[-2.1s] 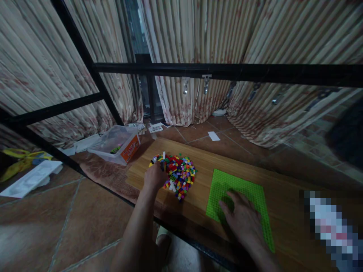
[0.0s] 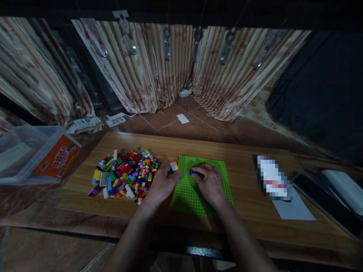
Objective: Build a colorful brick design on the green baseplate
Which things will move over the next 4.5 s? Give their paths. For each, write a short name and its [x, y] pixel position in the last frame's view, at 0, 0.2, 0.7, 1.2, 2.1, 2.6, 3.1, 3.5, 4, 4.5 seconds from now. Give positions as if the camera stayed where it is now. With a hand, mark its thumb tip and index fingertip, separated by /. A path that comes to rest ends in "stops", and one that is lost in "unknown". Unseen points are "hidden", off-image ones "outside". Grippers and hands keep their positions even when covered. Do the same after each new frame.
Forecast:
blue brick: hidden hidden hidden hidden hidden hidden hidden [191, 179] [196, 180] [196, 185]
small orange brick: [175, 163] [175, 164] [175, 163] [177, 164] [183, 162] [184, 162] [185, 162] [191, 164] [196, 166] hidden
yellow brick: [176, 168] [177, 167] [177, 168] [178, 168] [186, 166] [186, 166] [187, 166] [196, 170] [198, 170] [198, 176]
gray brick: [172, 165] [173, 166] [173, 166] [174, 166] [181, 165] [182, 165] [183, 165] [189, 167] [193, 168] hidden
left hand: [182, 172]/[182, 173] [182, 172]/[183, 170] [181, 172]/[183, 170] [183, 172]/[184, 170] [191, 169]/[190, 169] unknown
right hand: [194, 173]/[191, 170] [193, 173]/[190, 169] [192, 173]/[189, 170] [191, 172]/[189, 168] [195, 171]/[193, 172] [193, 172]/[192, 172] [196, 171]/[194, 171] [197, 175]/[194, 170] [200, 175]/[197, 170] [199, 179]/[195, 177]

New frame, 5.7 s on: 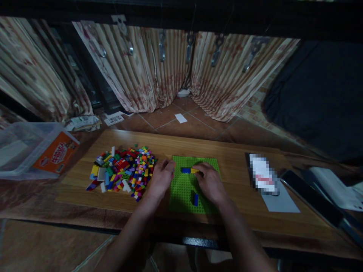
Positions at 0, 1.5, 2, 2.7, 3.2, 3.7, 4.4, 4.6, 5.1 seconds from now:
small orange brick: hidden [173, 167] [175, 166] [185, 173] [197, 169] [193, 170] stops
yellow brick: [193, 171] [192, 171] [194, 170] [198, 173] [203, 172] stops
gray brick: hidden [172, 172] [175, 172] [184, 177] [175, 172] hidden hidden hidden hidden
left hand: [175, 162]/[175, 168] [174, 164]/[176, 166] [175, 166]/[179, 165] [188, 168]/[187, 174] [177, 164]/[178, 169] [176, 165]/[177, 172] [169, 168]/[171, 169] stops
right hand: [198, 173]/[191, 169] [193, 171]/[190, 171] [192, 172]/[190, 169] [185, 172]/[183, 171] [196, 171]/[193, 168] [193, 173]/[190, 168] stops

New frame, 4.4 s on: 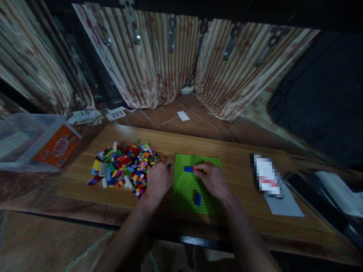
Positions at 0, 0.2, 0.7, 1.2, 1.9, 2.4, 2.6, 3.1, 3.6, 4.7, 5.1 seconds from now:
blue brick: [198, 199] [198, 199] [198, 199] [198, 199] [198, 199] [198, 199] [198, 199] [198, 199] [198, 199] [202, 182] [208, 175]
right hand: [195, 171]/[192, 169] [195, 172]/[192, 170] [194, 172]/[192, 169] [206, 174]/[201, 158] [203, 170]/[198, 171] [201, 170]/[196, 166] [201, 170]/[195, 168] [200, 170]/[196, 168] [199, 171]/[196, 167] [200, 186]/[195, 177] [205, 178]/[203, 168]

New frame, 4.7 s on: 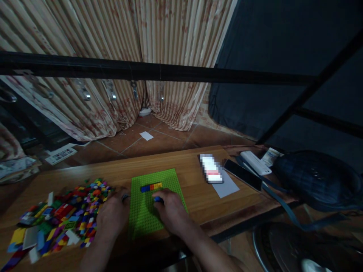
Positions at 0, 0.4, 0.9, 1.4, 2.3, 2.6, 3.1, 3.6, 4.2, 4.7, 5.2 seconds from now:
blue brick: [157, 199] [162, 190] [160, 191] [153, 199] [150, 197] [150, 197] [147, 197] stops
left hand: [129, 196]/[130, 198] [129, 195]/[132, 191] [140, 199]/[142, 187] [143, 200]/[146, 188] [141, 201]/[145, 188] [140, 201]/[145, 188] [141, 202]/[144, 188] [142, 200]/[143, 188] [143, 200]/[145, 190] [142, 199]/[147, 197] [143, 198]/[149, 197]
right hand: [157, 204]/[152, 197] [161, 193]/[159, 185] [159, 196]/[158, 185] [154, 202]/[151, 196] [152, 202]/[150, 195] [151, 201]/[150, 195] [149, 200]/[148, 193] [153, 195]/[150, 197] [151, 198]/[147, 198] [153, 199]/[148, 200] [152, 200]/[146, 201]

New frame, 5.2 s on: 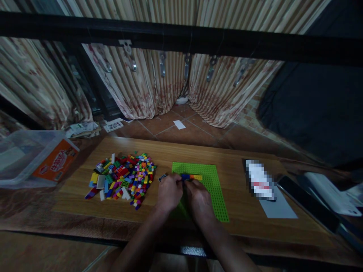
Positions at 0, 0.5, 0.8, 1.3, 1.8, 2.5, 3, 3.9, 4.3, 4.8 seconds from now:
gray brick: [163, 178] [163, 177] [165, 178] [185, 190] stops
left hand: [180, 182]/[185, 183] [160, 180]/[164, 177] [168, 180]/[171, 180] [186, 188]/[186, 188] [177, 189]/[180, 188] [177, 189]/[182, 186] [179, 189]/[182, 185] [179, 189]/[183, 188] [178, 188]/[183, 188] [179, 180]/[179, 171]
right hand: [188, 187]/[181, 186] [197, 183]/[193, 181] [194, 185]/[189, 182] [184, 196]/[183, 185] [184, 199]/[183, 187] [183, 195]/[183, 184] [187, 191]/[184, 191] [188, 190]/[184, 193] [188, 190]/[183, 193] [215, 179]/[210, 181]

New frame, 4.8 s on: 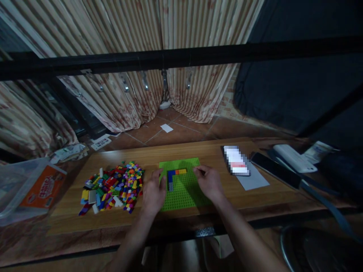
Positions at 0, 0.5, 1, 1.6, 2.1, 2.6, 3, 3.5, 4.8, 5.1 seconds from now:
left hand: [164, 177]/[164, 170] [184, 177]/[178, 162] [185, 178]/[178, 164] [187, 176]/[178, 165] [194, 183]/[191, 167] [192, 185]/[192, 168] [190, 182]/[193, 168] [196, 177]/[188, 160] [161, 174]/[155, 161] [118, 182]/[106, 176]
right hand: [195, 169]/[191, 172] [192, 175]/[189, 179] [196, 174]/[194, 177] [207, 176]/[203, 178] [205, 176]/[201, 179] [198, 173]/[194, 177] [175, 181]/[174, 175] [163, 183]/[167, 169] [171, 175]/[171, 169] [168, 177]/[169, 172]

